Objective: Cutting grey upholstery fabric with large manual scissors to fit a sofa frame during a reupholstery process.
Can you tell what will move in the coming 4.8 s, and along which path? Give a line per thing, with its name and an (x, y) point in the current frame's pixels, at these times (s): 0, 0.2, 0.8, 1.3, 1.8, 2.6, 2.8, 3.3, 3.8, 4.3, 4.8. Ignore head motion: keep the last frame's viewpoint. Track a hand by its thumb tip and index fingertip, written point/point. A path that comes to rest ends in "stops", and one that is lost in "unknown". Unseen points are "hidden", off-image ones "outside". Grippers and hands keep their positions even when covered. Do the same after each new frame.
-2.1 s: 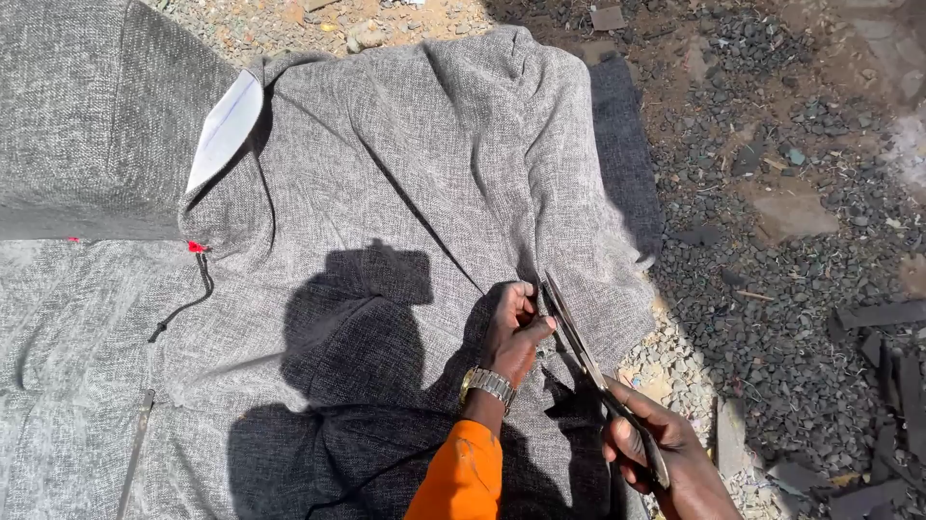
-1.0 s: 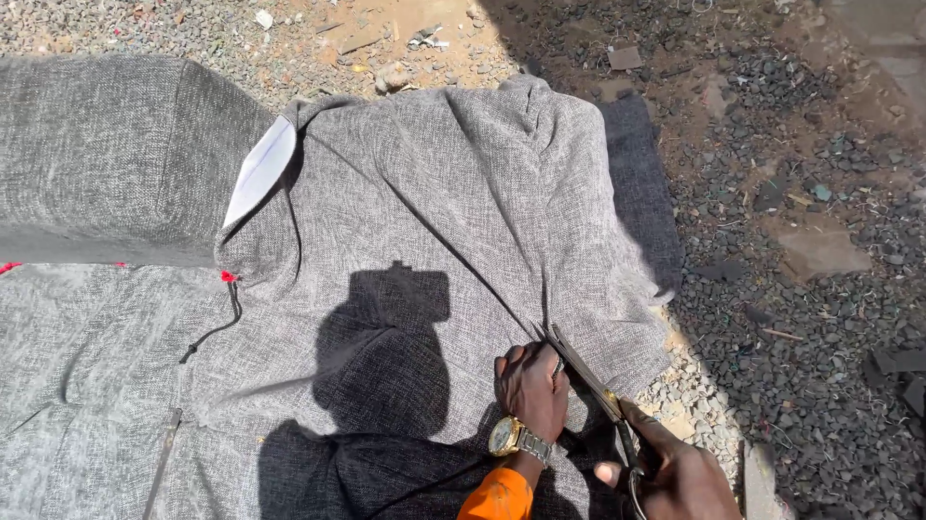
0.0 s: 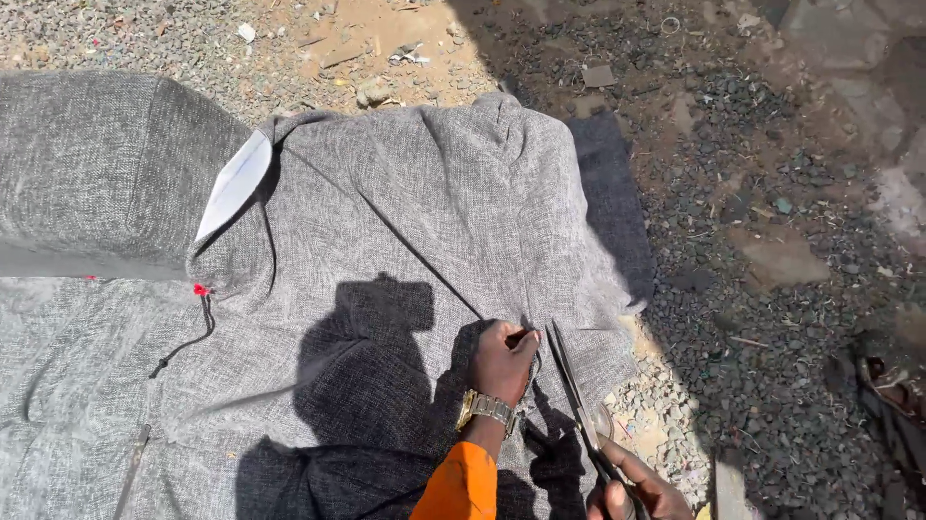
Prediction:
large black-handled scissors: (582, 419) (584, 421) (576, 427) (576, 425) (562, 418) (566, 408) (559, 407) (610, 357) (561, 415) (549, 420) (554, 406)
left hand: (535, 336)/(525, 341) (529, 343)/(527, 331) (524, 352)/(508, 325) (524, 352)/(513, 330) (505, 328)/(493, 323) (517, 343)/(503, 322) (511, 343)/(511, 349) (505, 367)/(502, 334) (501, 329)/(501, 320) (494, 330)/(495, 319) (511, 334)/(501, 309)

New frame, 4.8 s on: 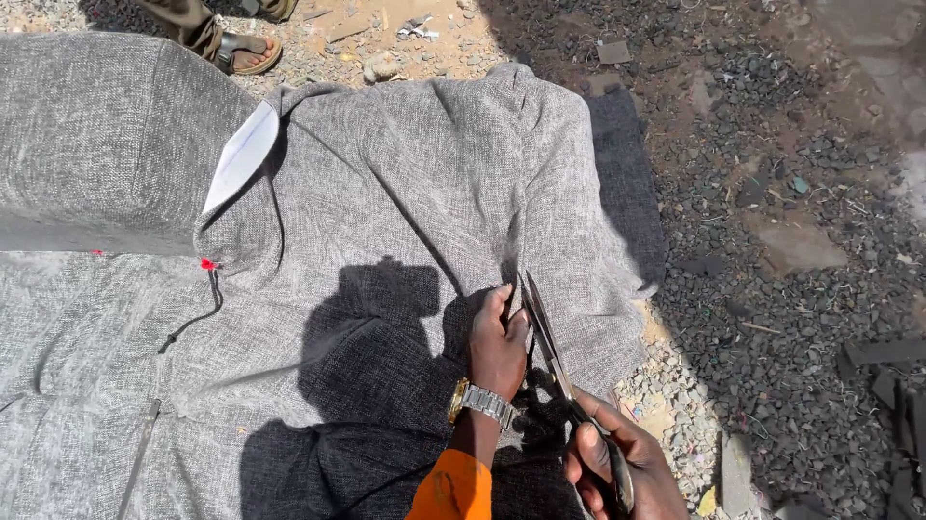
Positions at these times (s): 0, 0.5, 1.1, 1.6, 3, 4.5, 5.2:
large black-handled scissors: (566, 387) (568, 386) (561, 384) (884, 159) hidden outside hidden
grey upholstery fabric: (427, 263) (428, 267) (426, 269) (433, 263) (435, 270) (426, 317) (431, 317)
left hand: (521, 315)/(510, 289) (523, 308)/(529, 336) (519, 346)/(523, 321) (506, 344)/(511, 334) (546, 386)/(528, 414) (479, 482)/(458, 461) (492, 495)/(466, 454)
right hand: (582, 426)/(576, 395) (575, 412)/(571, 388) (561, 406)/(561, 381) (779, 318)/(740, 259) unknown

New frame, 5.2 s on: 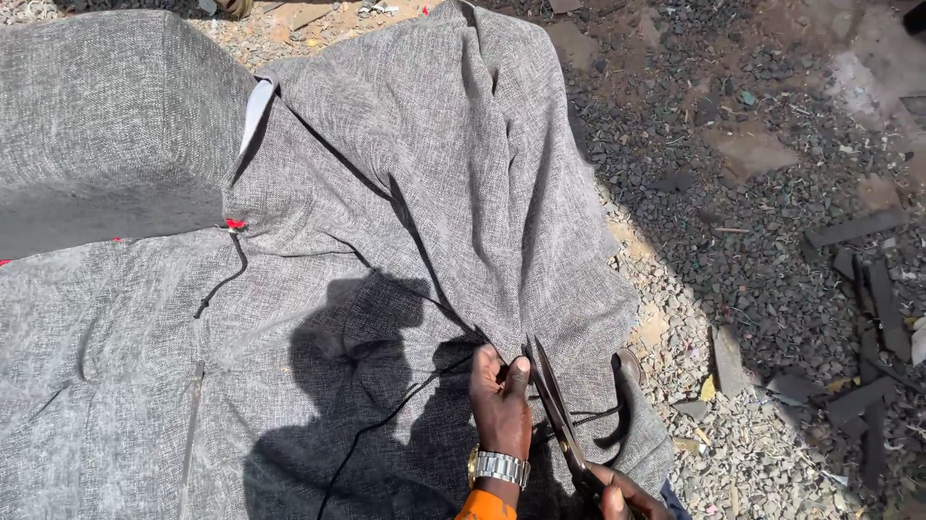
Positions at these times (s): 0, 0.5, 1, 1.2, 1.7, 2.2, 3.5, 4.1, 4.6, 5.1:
large black-handled scissors: hidden hidden (583, 453) (585, 444) (583, 434) hidden (568, 441) (563, 432) (553, 411) (550, 283)
left hand: (520, 371)/(491, 345) (522, 357)/(494, 348) (521, 370)/(491, 345) (521, 353)/(494, 343) (527, 361)/(502, 341) (514, 371)/(523, 392) (508, 353)/(503, 343) (516, 355)/(508, 343) (515, 347)/(498, 327) (515, 225)/(509, 223)

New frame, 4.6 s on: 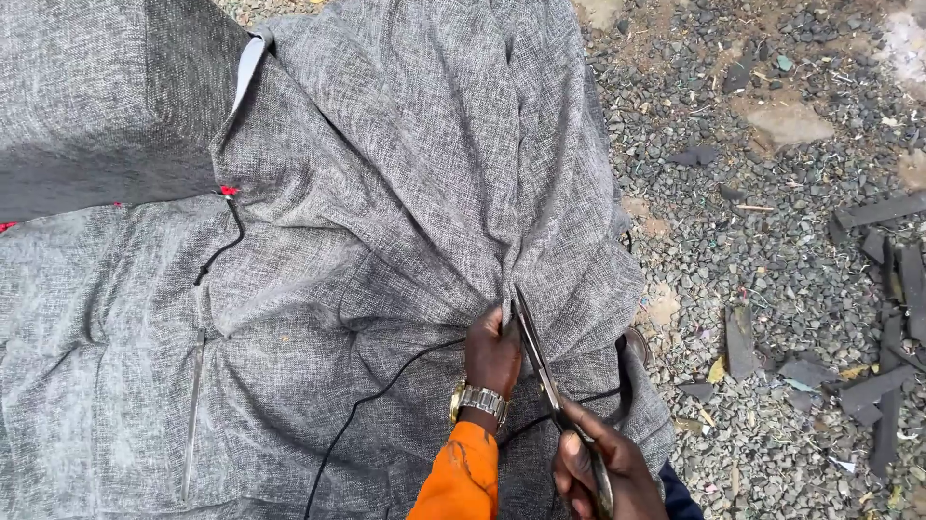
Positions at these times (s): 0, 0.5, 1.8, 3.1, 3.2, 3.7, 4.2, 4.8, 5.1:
large black-handled scissors: (550, 393) (550, 260) (583, 377) (556, 373) (557, 372) (720, 262) (621, 328) (548, 377) (549, 357)
left hand: (515, 326)/(499, 305) (519, 197)/(513, 196) (502, 314)/(486, 305) (516, 295)/(516, 285) (515, 297)/(517, 289) (508, 333)/(512, 326) (505, 300)/(504, 300) (506, 298)/(512, 301) (520, 301)/(516, 295)
right hand: (563, 446)/(564, 399) (567, 276)/(557, 279) (603, 428)/(593, 376) (575, 414)/(572, 376) (572, 414)/(570, 375) (721, 341)/(686, 271) unknown

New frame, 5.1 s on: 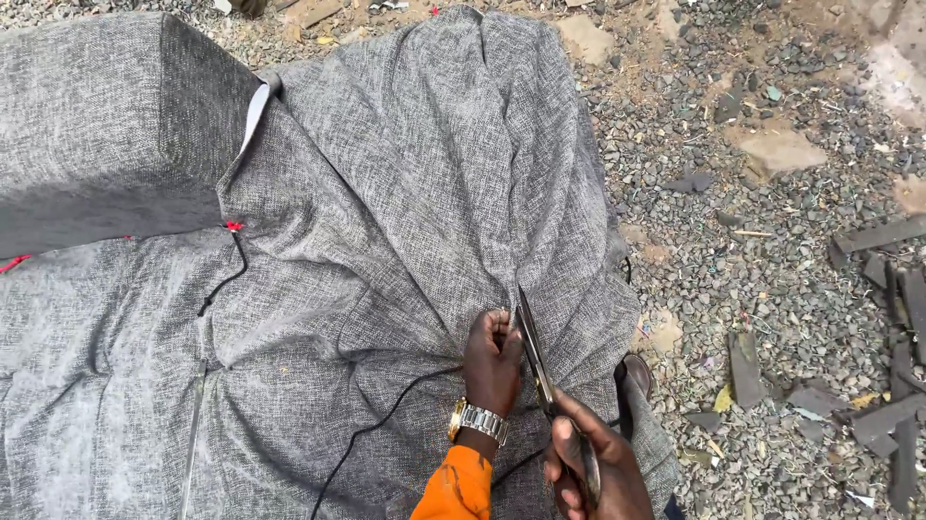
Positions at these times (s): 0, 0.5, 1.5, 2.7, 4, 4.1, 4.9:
large black-handled scissors: (546, 390) (545, 385) (551, 387) (535, 355) (807, 54) (694, 202) (547, 359)
left hand: (517, 333)/(513, 327) (501, 339)/(512, 351) (488, 300)/(492, 313) (510, 320)/(501, 301) (509, 310)/(506, 329) (509, 305)/(502, 313) (501, 289)/(497, 282)
right hand: (560, 433)/(561, 393) (567, 403)/(554, 385) (572, 424)/(562, 387) (553, 378)/(546, 350) (907, 99)/(818, 198) (732, 242)/(685, 207) (569, 381)/(556, 357)

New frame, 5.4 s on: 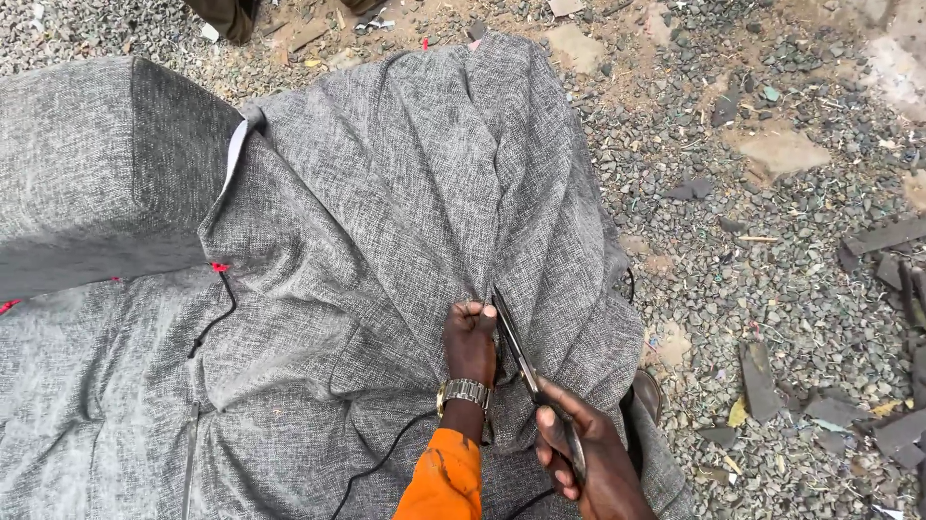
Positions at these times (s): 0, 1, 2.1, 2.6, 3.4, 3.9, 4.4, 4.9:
large black-handled scissors: (531, 383) (530, 377) (557, 360) (545, 339) (571, 269) (569, 234) (586, 277) (562, 371)
left hand: (493, 317)/(484, 307) (505, 331)/(487, 323) (488, 345)/(493, 304) (496, 335)/(505, 332) (502, 276)/(494, 271) (467, 260)/(467, 265) (529, 287)/(511, 277) (520, 296)/(506, 286)
right hand: (544, 415)/(543, 385) (555, 399)/(543, 375) (569, 391)/(560, 355) (570, 355)/(556, 333) (547, 310)/(591, 271) (535, 270)/(579, 242) (576, 321)/(597, 287) (598, 416)/(576, 384)

